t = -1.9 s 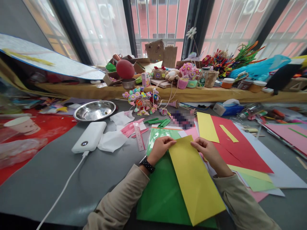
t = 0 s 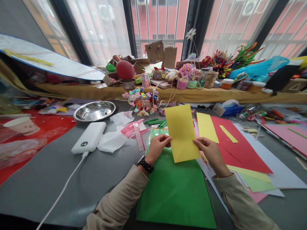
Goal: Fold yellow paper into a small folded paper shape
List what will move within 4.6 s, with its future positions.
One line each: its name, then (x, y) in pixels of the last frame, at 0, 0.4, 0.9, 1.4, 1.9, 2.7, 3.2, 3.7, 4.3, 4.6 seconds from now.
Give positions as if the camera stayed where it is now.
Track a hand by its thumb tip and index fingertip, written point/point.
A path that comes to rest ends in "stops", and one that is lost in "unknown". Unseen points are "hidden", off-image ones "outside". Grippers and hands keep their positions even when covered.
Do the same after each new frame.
folded yellow paper: (182, 133) (182, 129) (178, 122) (178, 128) (180, 125) (175, 158) (165, 154) (161, 160) (162, 162) (157, 159)
pink plastic ruler: (139, 137) (139, 137) (139, 137) (139, 137) (139, 137) (139, 137) (139, 137) (142, 134) (180, 140) (201, 156)
left hand: (173, 138)/(172, 140) (173, 138)/(173, 141) (178, 144)/(175, 134) (177, 143)/(176, 136) (176, 142)/(173, 136) (163, 149)/(163, 150) (152, 144)/(149, 146) (140, 137)/(133, 141) (163, 145)/(159, 137) (182, 159)/(178, 152)
right hand: (195, 140)/(193, 141) (196, 140)/(194, 140) (194, 141)/(193, 142) (193, 139)/(191, 145) (191, 142)/(193, 148) (191, 140)/(190, 144) (186, 146)/(185, 149) (181, 159)/(177, 147) (180, 163)/(176, 146) (184, 165)/(179, 148)

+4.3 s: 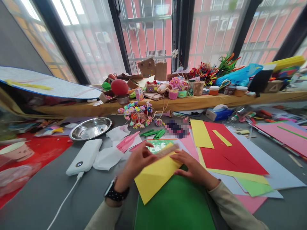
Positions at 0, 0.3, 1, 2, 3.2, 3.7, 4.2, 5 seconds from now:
folded yellow paper: (157, 175) (152, 173) (159, 171) (163, 179) (164, 175) stops
pink plastic ruler: (163, 153) (182, 166) (185, 151) (188, 147) (174, 142) (177, 142) (178, 144) (180, 157)
left hand: (157, 157)/(153, 149) (176, 170)/(173, 163) (166, 184)/(168, 164) (177, 174)/(174, 154) (173, 161)/(168, 147) (173, 161)/(168, 147) (173, 161)/(168, 147) (169, 158)/(167, 148)
right hand: (175, 174)/(170, 157) (178, 176)/(172, 159) (184, 151)/(182, 153) (187, 145)/(186, 146) (175, 145)/(173, 145) (175, 144)/(173, 144) (174, 145)/(174, 147) (176, 158)/(176, 159)

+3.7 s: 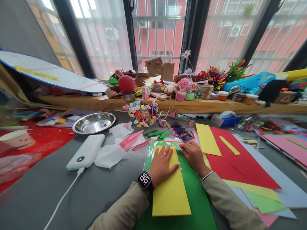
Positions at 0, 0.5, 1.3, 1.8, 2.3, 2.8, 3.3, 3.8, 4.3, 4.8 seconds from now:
pink plastic ruler: (188, 146) (188, 148) (192, 161) (198, 174) (203, 190) (208, 208) (208, 212) (192, 150) (191, 155) (192, 160)
right hand: (182, 147)/(179, 146) (179, 148)/(179, 150) (182, 162)/(181, 163) (186, 176)/(184, 177) (195, 197)/(186, 193) (201, 221)/(189, 216) (199, 226)/(191, 224) (189, 152)/(186, 152) (181, 152)/(179, 153) (182, 159)/(180, 160)

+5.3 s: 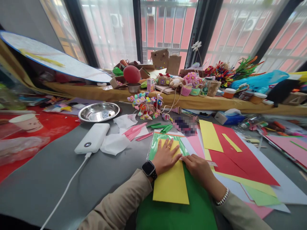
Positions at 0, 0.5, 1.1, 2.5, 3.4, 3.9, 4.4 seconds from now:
pink plastic ruler: (198, 162) (204, 184) (208, 199) (192, 147) (202, 179) (208, 205) hidden
right hand: (186, 160)/(184, 162) (193, 182)/(188, 180) (205, 210)/(191, 204) (183, 145)/(183, 147) (190, 178)/(183, 175) (199, 209)/(187, 204) unknown

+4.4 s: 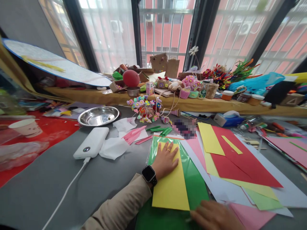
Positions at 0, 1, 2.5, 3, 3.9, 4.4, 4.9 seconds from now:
folded yellow paper: (170, 176) (169, 175) (174, 137) (175, 138) (164, 144) (169, 148) (167, 154)
pink plastic ruler: hidden hidden hidden hidden (212, 165) (212, 165) (208, 158)
left hand: (179, 159)/(179, 149) (173, 154)/(171, 143) (167, 143)/(165, 144) (165, 142)/(165, 142) (165, 145)/(174, 140) (166, 146)/(171, 143) (168, 149)/(167, 145)

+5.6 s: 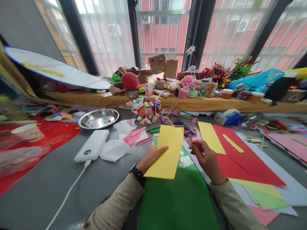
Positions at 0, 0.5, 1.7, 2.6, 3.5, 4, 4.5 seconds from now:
folded yellow paper: (166, 152) (168, 153) (171, 161) (170, 157) (169, 170) (171, 176) (175, 173)
pink plastic ruler: (193, 144) (193, 142) (205, 137) (192, 144) (193, 150) (193, 148) (190, 148)
left hand: (169, 147)/(171, 149) (172, 152)/(173, 155) (174, 155)/(176, 159) (170, 148)/(172, 151) (165, 150)/(162, 157) stops
right hand: (193, 146)/(192, 144) (194, 146)/(193, 143) (207, 141)/(207, 138) (193, 147)/(192, 144) (194, 147)/(191, 147) (194, 145)/(191, 144) (190, 146)/(187, 146)

